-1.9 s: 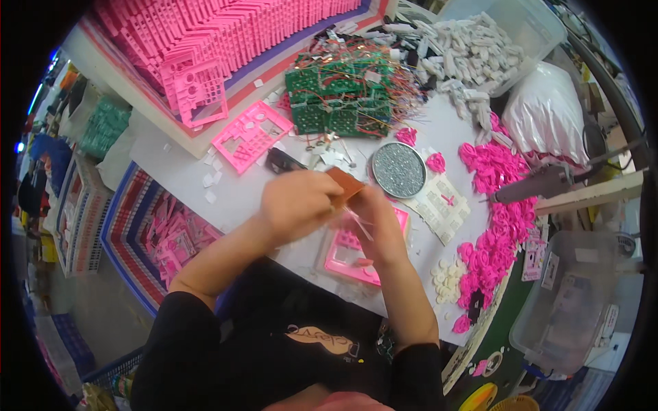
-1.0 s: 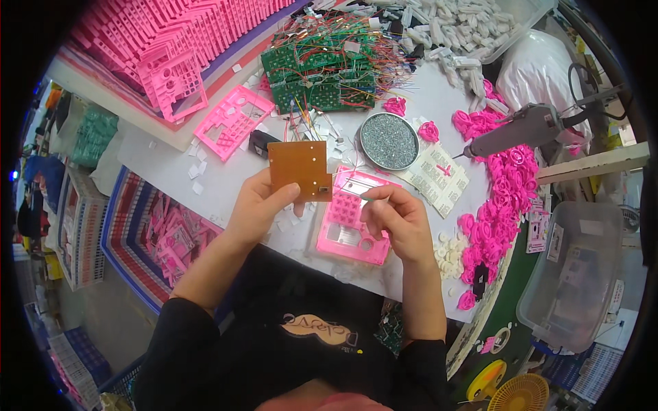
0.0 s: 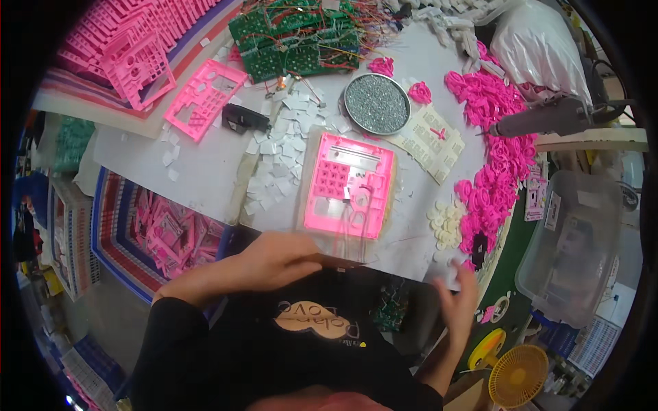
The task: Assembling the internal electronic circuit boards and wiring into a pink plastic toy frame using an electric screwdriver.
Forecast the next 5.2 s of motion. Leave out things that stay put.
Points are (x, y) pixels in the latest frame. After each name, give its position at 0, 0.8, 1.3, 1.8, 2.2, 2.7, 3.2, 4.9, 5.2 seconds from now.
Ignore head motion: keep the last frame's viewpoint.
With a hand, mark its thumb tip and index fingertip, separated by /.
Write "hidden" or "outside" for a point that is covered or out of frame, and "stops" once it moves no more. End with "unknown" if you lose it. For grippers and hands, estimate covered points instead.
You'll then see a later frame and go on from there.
brown-backed circuit board with wires: (331, 261) (343, 181) (336, 182) (339, 174) (338, 183) (338, 183) (338, 183) (340, 184) (344, 197)
left hand: (316, 269)/(322, 258) (302, 260)/(309, 217) (312, 216)/(317, 187) (324, 233)/(330, 196) (350, 166)/(349, 151) (317, 143)/(312, 139) (292, 173)/(291, 170) (313, 196)/(316, 190) (312, 206)/(312, 200)
right hand: (427, 285)/(441, 264) (347, 172)/(346, 158) (340, 175)/(343, 155) (344, 216)/(341, 188) (506, 161)/(511, 152) (396, 144)/(391, 131) (379, 136)/(382, 134) (361, 181)/(367, 177) (366, 196)/(372, 189)

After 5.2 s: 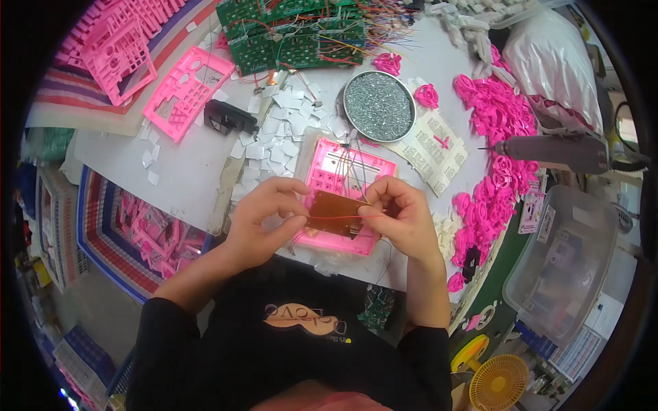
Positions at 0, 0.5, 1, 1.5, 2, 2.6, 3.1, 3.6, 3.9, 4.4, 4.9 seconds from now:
brown-backed circuit board with wires: (336, 214) (348, 258) (398, 318) (393, 342) (334, 297) hidden hidden hidden hidden hidden hidden
brown-backed circuit board with wires: hidden hidden hidden hidden hidden hidden (315, 46) (335, 48) (340, 51) (344, 45) (342, 185)
left hand: (300, 221)/(301, 216) (317, 254)/(320, 251) (356, 306)/(373, 302) (357, 322)/(371, 322) (350, 322)/(360, 324) (307, 285)/(311, 281) (252, 48)/(244, 51) (310, 52)/(284, 58) (324, 45)/(302, 49) (329, 52)/(316, 38) (333, 203)/(323, 223)
right hand: (360, 213)/(368, 206) (368, 275)/(371, 243) (416, 325)/(418, 318) (402, 352)/(408, 346) (325, 321)/(328, 319) (330, 284)/(334, 281) (346, 286)/(350, 283) (349, 290)/(351, 287) (350, 293)/(352, 291) (349, 299)/(351, 296) (408, 272)/(395, 239)

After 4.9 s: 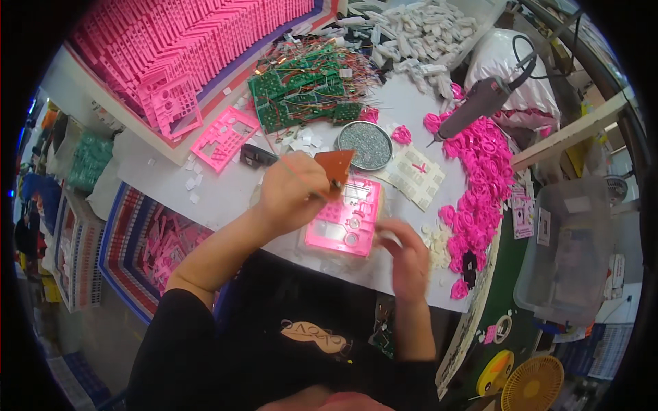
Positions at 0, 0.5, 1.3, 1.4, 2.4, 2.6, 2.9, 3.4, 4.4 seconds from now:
brown-backed circuit board with wires: (333, 170) (325, 214) (301, 211) (302, 211) (312, 250) (322, 269) (321, 250) (329, 249) (339, 234)
left hand: (330, 185)/(322, 188) (294, 233)/(294, 221) (282, 199)/(307, 195) (280, 199)/(307, 195) (294, 250)/(304, 245) (304, 269)/(308, 264) (306, 250)/(319, 242) (316, 244)/(329, 235) (317, 264)/(326, 244)
right hand: (396, 249)/(382, 224) (364, 202)/(354, 208) (321, 243)/(312, 238) (321, 241)/(311, 235) (353, 277)/(321, 245) (358, 284)/(336, 250) (341, 284)/(340, 253) (349, 284)/(340, 287) (345, 237)/(339, 219)

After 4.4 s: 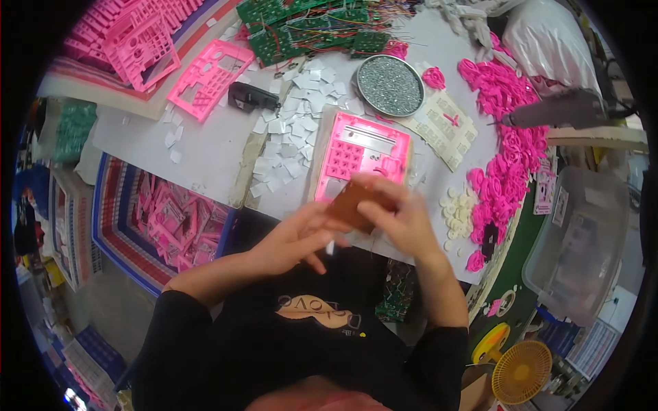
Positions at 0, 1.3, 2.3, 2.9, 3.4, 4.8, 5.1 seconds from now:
brown-backed circuit board with wires: (359, 204) (348, 158) stops
grey electric screwdriver: (556, 109) (556, 109) (503, 130) (472, 149) (481, 154) (462, 136) (449, 134)
left hand: (328, 235)/(339, 206) (371, 103)/(367, 94) (360, 160)/(363, 150) (358, 210)/(357, 199) (357, 219)/(356, 205) (387, 72)/(383, 71) (343, 167)/(340, 161)
right hand: (364, 205)/(357, 179) (355, 198)/(352, 169) (464, 148)/(477, 95) (455, 222)/(465, 173) (461, 234)/(466, 185) (412, 141)/(425, 109) (398, 136)/(413, 116)

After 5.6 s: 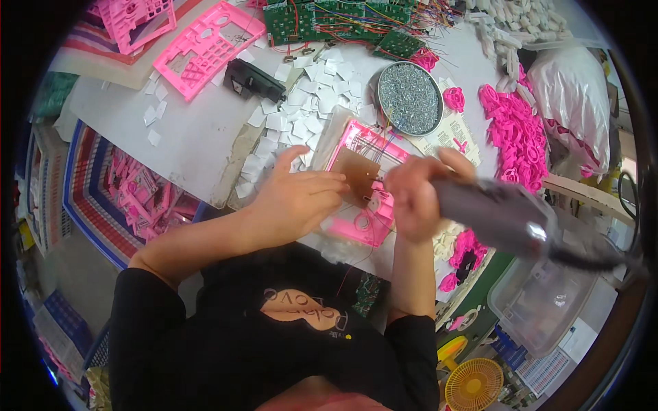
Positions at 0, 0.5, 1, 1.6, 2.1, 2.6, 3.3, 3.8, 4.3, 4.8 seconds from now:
grey electric screwdriver: (481, 207) (466, 254) (459, 142) (473, 184) (440, 225) (461, 258) (449, 177) (477, 151) (504, 230) (507, 251)
left hand: (330, 208)/(330, 205) (336, 204)/(336, 201) (400, 195)/(386, 188) (405, 197)/(402, 195) (317, 209)/(317, 204) (333, 207)/(333, 199) (331, 228)/(334, 200) (331, 224)/(333, 201) (354, 184)/(365, 174) (336, 226)/(329, 207)
right hand: (418, 192)/(439, 160) (399, 245)/(420, 203) (390, 137)/(417, 118) (397, 176)/(411, 148) (362, 194)/(385, 181) (386, 234)/(415, 192) (367, 148)/(387, 131) (389, 123)/(404, 96) (442, 207)/(464, 157) (457, 218)/(488, 194)

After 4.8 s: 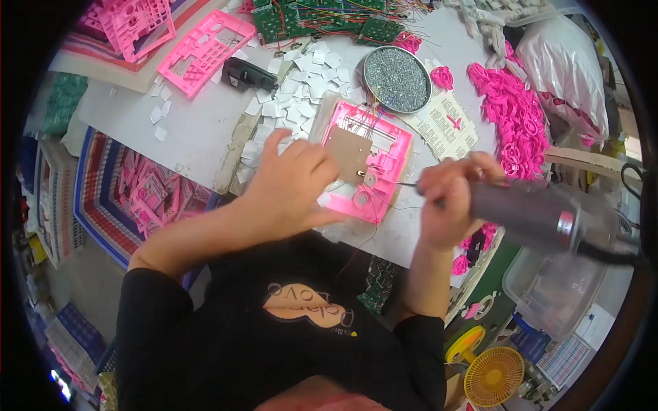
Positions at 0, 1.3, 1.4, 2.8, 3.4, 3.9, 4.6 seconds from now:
grey electric screwdriver: (509, 209) (550, 81) stops
small white sticker: hidden hidden hidden hidden hidden (300, 109) (310, 152)
left hand: (334, 203)/(326, 184) (316, 194)/(322, 192) (315, 195)/(321, 193) (325, 188)/(324, 184) (326, 186)/(337, 174) (305, 133)/(302, 116) (326, 145)/(323, 138)
right hand: (449, 176)/(478, 150) (336, 193)/(338, 185) (337, 193)/(338, 186) (338, 203)/(343, 195) (335, 200)/(334, 187) (337, 210)/(331, 190) (326, 204)/(325, 178)

